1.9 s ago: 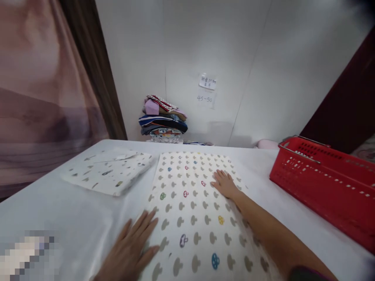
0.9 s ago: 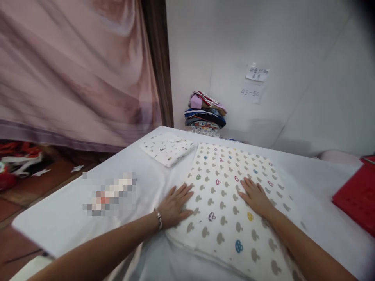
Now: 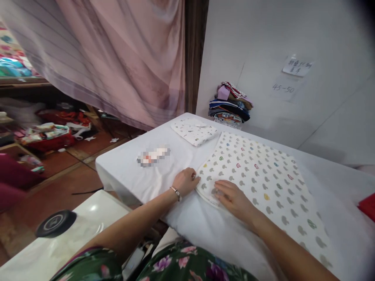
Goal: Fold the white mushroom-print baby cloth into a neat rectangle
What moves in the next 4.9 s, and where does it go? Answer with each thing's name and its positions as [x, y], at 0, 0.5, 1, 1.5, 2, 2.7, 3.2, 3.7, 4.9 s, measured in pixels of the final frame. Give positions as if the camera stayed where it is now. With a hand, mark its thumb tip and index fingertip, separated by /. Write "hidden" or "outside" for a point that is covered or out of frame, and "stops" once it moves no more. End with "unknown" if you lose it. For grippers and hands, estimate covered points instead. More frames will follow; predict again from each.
left hand: [199, 178]/[196, 178] [193, 173]/[191, 180] [195, 191]/[193, 194] [196, 191]/[195, 194] [195, 184]/[195, 182] [204, 182]/[202, 187] [203, 183]/[203, 188] [204, 184]/[201, 189] [199, 187]/[198, 182]
right hand: [217, 195]/[211, 188] [203, 198]/[202, 193] [202, 192]/[201, 193] [205, 191]/[204, 196] [201, 198]/[201, 199] [206, 192]/[206, 194] [207, 188]/[205, 192] [204, 191]/[205, 194] [208, 188]/[206, 180]

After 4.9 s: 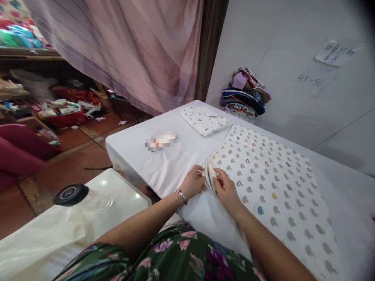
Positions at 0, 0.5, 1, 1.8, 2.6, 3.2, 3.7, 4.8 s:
white mushroom-print baby cloth: [265, 180] [266, 181] [265, 182] [265, 180] [258, 170] [256, 168] [258, 169] [259, 170]
left hand: [206, 178]/[205, 172] [206, 178]/[204, 179] [207, 177]/[204, 179] [203, 177]/[206, 167] [222, 149]/[218, 152] [216, 150]/[217, 148] [221, 149]/[219, 147] [220, 144]/[219, 145]
right hand: [215, 179]/[213, 171] [216, 179]/[216, 170] [209, 183]/[213, 170] [207, 186]/[207, 177] [213, 185]/[210, 179] [208, 187]/[202, 179] stops

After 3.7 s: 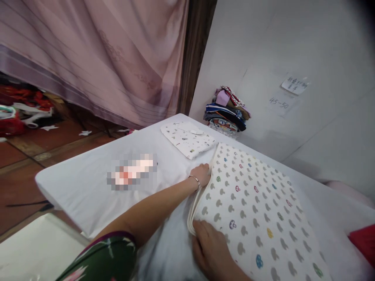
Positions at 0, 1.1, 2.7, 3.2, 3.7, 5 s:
white mushroom-print baby cloth: [254, 205] [254, 205] [254, 202] [250, 197] [246, 194] [245, 194]

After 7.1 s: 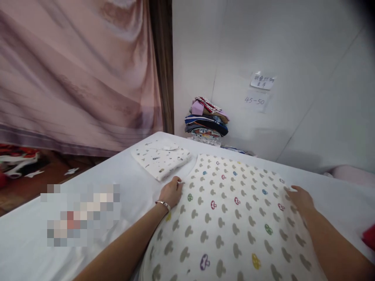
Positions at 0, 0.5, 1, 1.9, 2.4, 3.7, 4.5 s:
white mushroom-print baby cloth: [231, 208] [231, 208] [233, 211] [227, 204] [216, 204] [216, 205] [226, 214]

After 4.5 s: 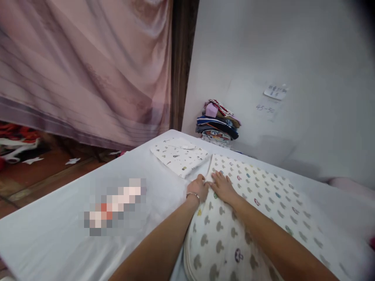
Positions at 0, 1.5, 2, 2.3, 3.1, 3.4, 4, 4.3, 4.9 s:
white mushroom-print baby cloth: [252, 212] [267, 229] [270, 233] [272, 236] [262, 222] [264, 225] outside outside [248, 218]
left hand: [205, 182]/[203, 180] [193, 245]/[191, 214] [190, 253]/[198, 230] [184, 272]/[195, 270] [183, 248]/[194, 250] [184, 248]/[195, 249] outside [190, 199]/[191, 198] unknown
right hand: [209, 185]/[211, 176] outside unknown

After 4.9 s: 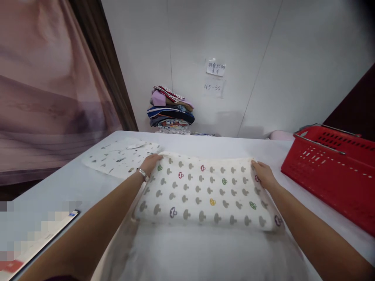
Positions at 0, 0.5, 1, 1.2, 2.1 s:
right hand: [250, 164]/[248, 169] [244, 164]/[245, 169] [234, 165]/[230, 162] [232, 166]/[229, 164] [221, 168]/[219, 161]

